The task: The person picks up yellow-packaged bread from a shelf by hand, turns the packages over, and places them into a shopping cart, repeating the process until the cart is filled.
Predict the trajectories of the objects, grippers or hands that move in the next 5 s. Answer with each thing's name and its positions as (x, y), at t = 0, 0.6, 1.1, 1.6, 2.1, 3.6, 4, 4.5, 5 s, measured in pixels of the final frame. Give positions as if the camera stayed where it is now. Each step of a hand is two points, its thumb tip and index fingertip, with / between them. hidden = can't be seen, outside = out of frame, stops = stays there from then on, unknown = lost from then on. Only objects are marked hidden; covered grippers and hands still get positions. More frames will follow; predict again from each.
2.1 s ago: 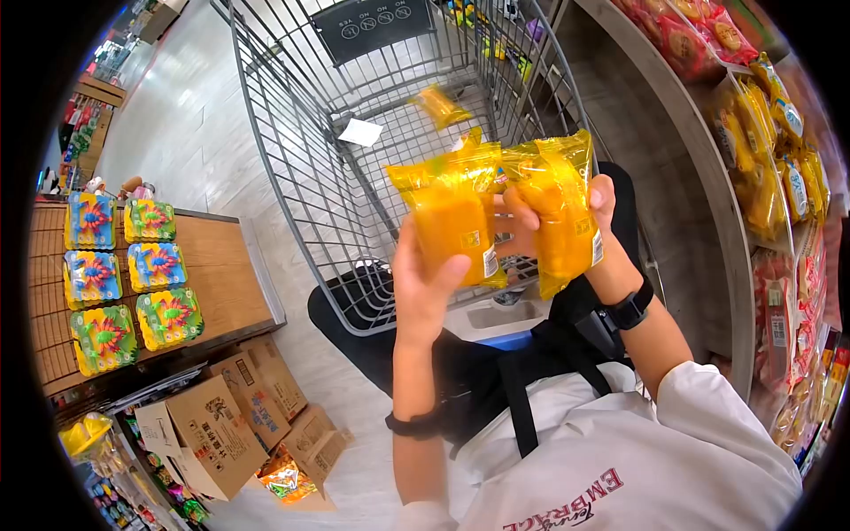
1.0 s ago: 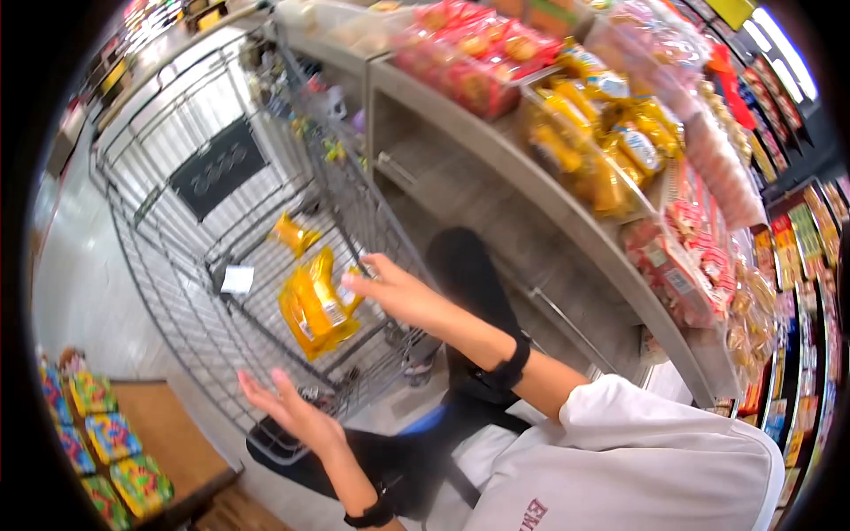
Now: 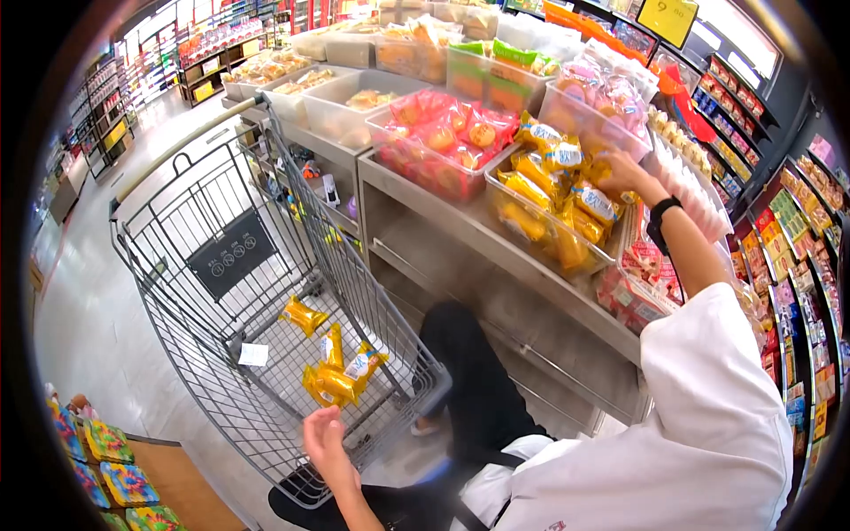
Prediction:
yellow bread package: (594, 165) (623, 101) (327, 416) (326, 404) stops
bunch of yellow bread packages: (611, 181) (624, 141) (364, 409) (374, 397) (380, 395) (347, 389) stops
left hand: (334, 420)/(326, 408) (342, 420)/(326, 405) (343, 420)/(308, 398) (339, 413)/(303, 397) (330, 419)/(301, 399) (328, 419)/(323, 414) (325, 418)/(325, 416) (322, 419)/(323, 418) (308, 427)/(309, 421)
right hand: (601, 182)/(591, 154) (616, 149)/(619, 116) (366, 402)/(325, 363) (378, 373)/(350, 359) (388, 367)/(351, 360) (355, 359)/(349, 360) stops

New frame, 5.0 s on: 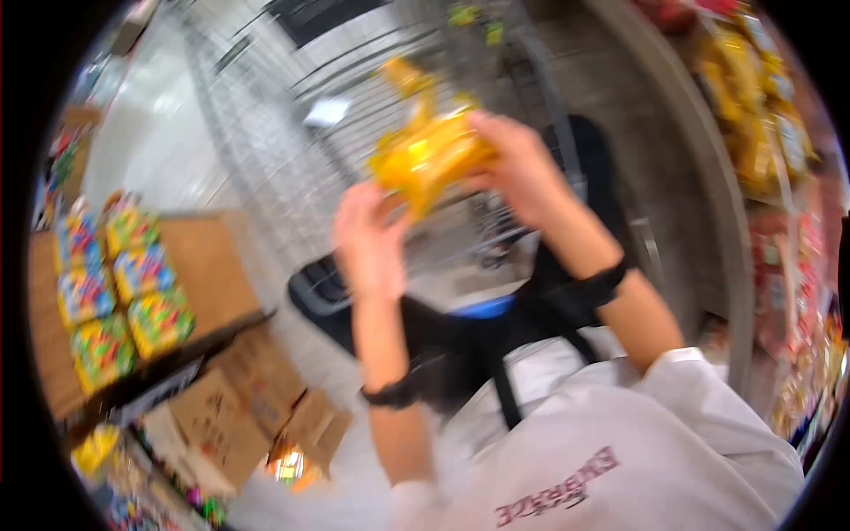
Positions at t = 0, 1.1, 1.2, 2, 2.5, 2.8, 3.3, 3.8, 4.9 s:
bunch of yellow bread packages: (441, 153) (487, 170) (487, 170) hidden hidden hidden hidden hidden hidden
yellow bread package: hidden (790, 127) (775, 131) (400, 152) (395, 178) (399, 183) (396, 183) (401, 188) (334, 84)
bunch of yellow bread packages: hidden (798, 152) (786, 160) (468, 161) (501, 165) (498, 169) (500, 175) (513, 185) (437, 83)
left hand: (364, 195)/(369, 186) (379, 186)/(379, 182) (379, 186)/(379, 182) (385, 182)/(371, 161) (394, 190)/(392, 153) (401, 194)/(391, 155) (402, 195)/(398, 151) (394, 200)/(392, 157) (385, 191)/(383, 174)
right hand: (474, 114)/(460, 128) (806, 141)/(807, 120) (791, 158)/(794, 137) (453, 162)/(399, 131) (515, 106)/(459, 124) (515, 108)/(456, 121) (524, 110)/(455, 116) (548, 123)/(465, 127) (763, 153)/(774, 141)

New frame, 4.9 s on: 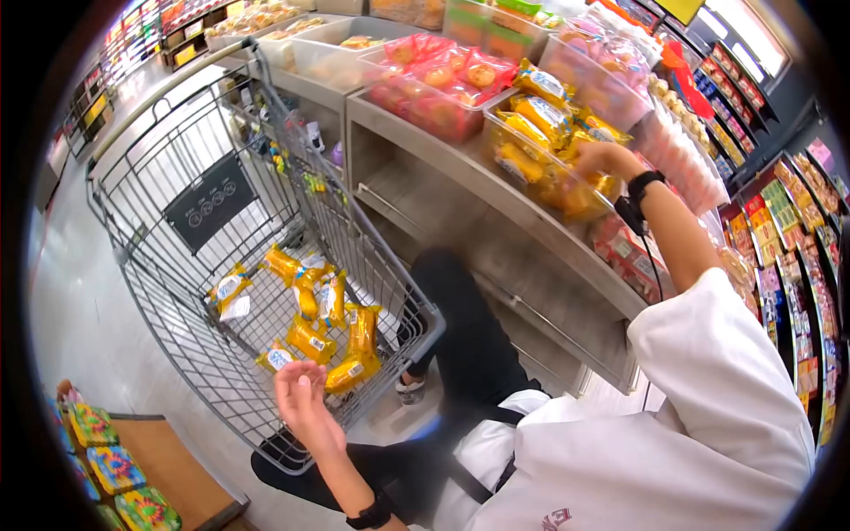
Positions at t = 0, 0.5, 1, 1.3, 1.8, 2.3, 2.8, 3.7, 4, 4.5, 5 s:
yellow bread package: (574, 179) (365, 279) (329, 380) (333, 392) (323, 391) (314, 394) (303, 397) (304, 394) (275, 373) (264, 292) (264, 292)
bunch of yellow bread packages: (584, 192) (412, 306) (365, 324) (366, 332) (361, 336) (352, 331) (348, 330) (352, 323) (333, 291) (338, 280) (338, 280)
left hand: (303, 374)/(297, 363) (313, 368)/(305, 341) (303, 376)/(295, 338) (299, 382)/(306, 336) (298, 382)/(304, 336) (302, 376)/(303, 335) (301, 375)/(297, 337) (304, 372)/(301, 335) (275, 369)/(278, 353) (301, 369)/(294, 353) (302, 369)/(296, 355)
right hand: (570, 185)/(580, 164) (386, 340)/(349, 286) (356, 312)/(323, 319) (347, 310)/(320, 324) (348, 316)/(322, 321) (342, 302)/(327, 314) (354, 291)/(335, 307) (352, 295)/(341, 291) (360, 295)/(375, 266) (590, 141)/(589, 110) (583, 156)/(576, 126)

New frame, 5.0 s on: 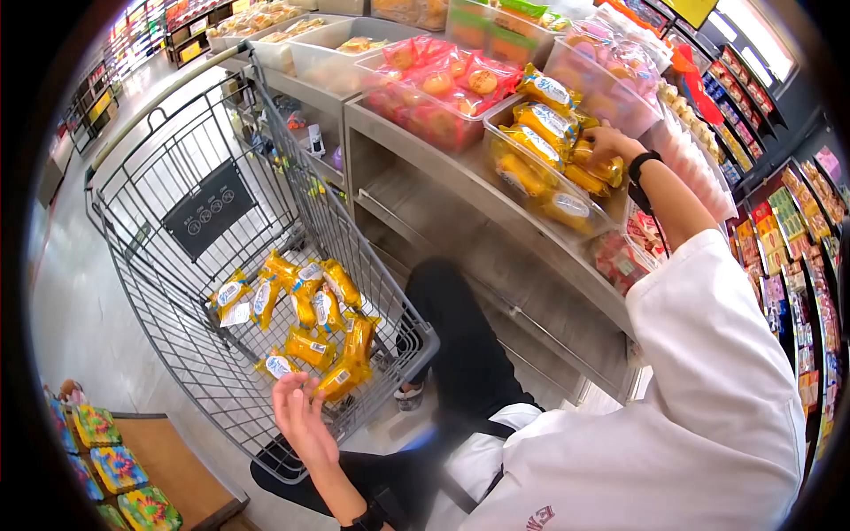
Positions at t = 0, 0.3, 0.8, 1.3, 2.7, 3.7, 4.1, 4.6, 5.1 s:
yellow bread package: (591, 157) (609, 85) (302, 396) (301, 371) (302, 376) (312, 377) (330, 376) (335, 378) (337, 379)
bunch of yellow bread packages: (606, 169) (638, 103) (366, 331) (382, 316) (368, 336) (368, 330) (377, 328) stops
left hand: (296, 387)/(291, 372) (300, 387)/(292, 370) (287, 407)/(279, 366) (325, 384)/(284, 360) (338, 387)/(286, 360) (305, 374)/(289, 361) (333, 375)/(308, 359) (339, 376)/(317, 360) (338, 379)/(319, 360)
right hand: (588, 167)/(582, 135) (620, 97)/(618, 65) (326, 354)/(292, 352) (348, 317)/(329, 318) (339, 354)/(325, 332) (333, 353)/(327, 332) (342, 347)/(328, 332) (341, 339)/(333, 331) (343, 334)/(332, 333)

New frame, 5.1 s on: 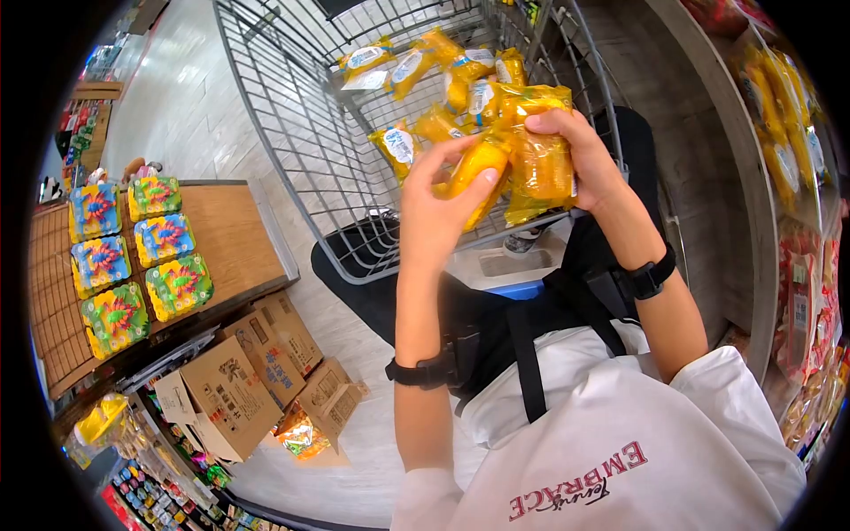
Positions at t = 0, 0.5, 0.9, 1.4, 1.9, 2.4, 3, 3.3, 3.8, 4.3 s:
yellow bread package: (478, 175) (463, 146) (463, 146) hidden hidden hidden hidden hidden hidden hidden
bunch of yellow bread packages: (537, 150) (523, 162) (519, 170) stops
yellow bread package: hidden hidden (787, 76) hidden (449, 138) (454, 139) (453, 143) (431, 132) (389, 85) (389, 85)
bunch of yellow bread packages: hidden hidden hidden hidden (528, 141) (534, 144) (535, 147) (507, 124) (496, 81) (496, 81)
left hand: (485, 174)/(468, 141) (424, 157)/(420, 144) (437, 162)/(438, 149) (444, 158)/(442, 134) (481, 162)/(437, 126) (473, 164)/(424, 126) (477, 168)/(430, 126) (464, 165)/(413, 123) (442, 168)/(436, 147) (432, 167)/(432, 153)
right hand: (527, 118)/(504, 113) (754, 106)/(751, 59) (777, 98)/(773, 55) unknown

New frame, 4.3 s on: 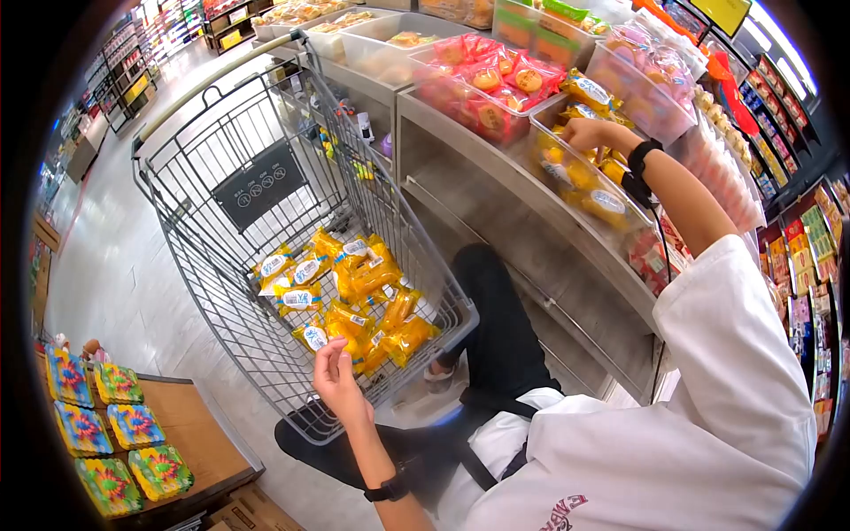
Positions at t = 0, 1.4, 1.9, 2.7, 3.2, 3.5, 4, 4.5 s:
yellow bread package: (555, 154) (329, 347) (341, 336) (340, 325) hidden hidden hidden hidden
bunch of yellow bread packages: (576, 162) (405, 301) (390, 309) (392, 300) (390, 291) (390, 291) (390, 291) hidden
yellow bread package: hidden hidden hidden (619, 173) (624, 175) (621, 165) (620, 169) (373, 364)
bunch of yellow bread packages: hidden hidden hidden (630, 159) (637, 163) (642, 166) (648, 162) (405, 352)
left hand: (345, 351)/(342, 342) (327, 355)/(317, 333) (347, 344)/(343, 329) (329, 346)/(314, 334) (344, 345)/(340, 335) (347, 346)/(343, 336) (344, 346)/(341, 336) (350, 359)/(354, 324)
right hand: (568, 160)/(561, 150) (376, 305)/(363, 289) (376, 314)/(368, 285) (448, 247)/(449, 211) (620, 177)/(625, 165) (636, 173)/(634, 150) (637, 158)/(633, 136) (424, 369)/(382, 350)

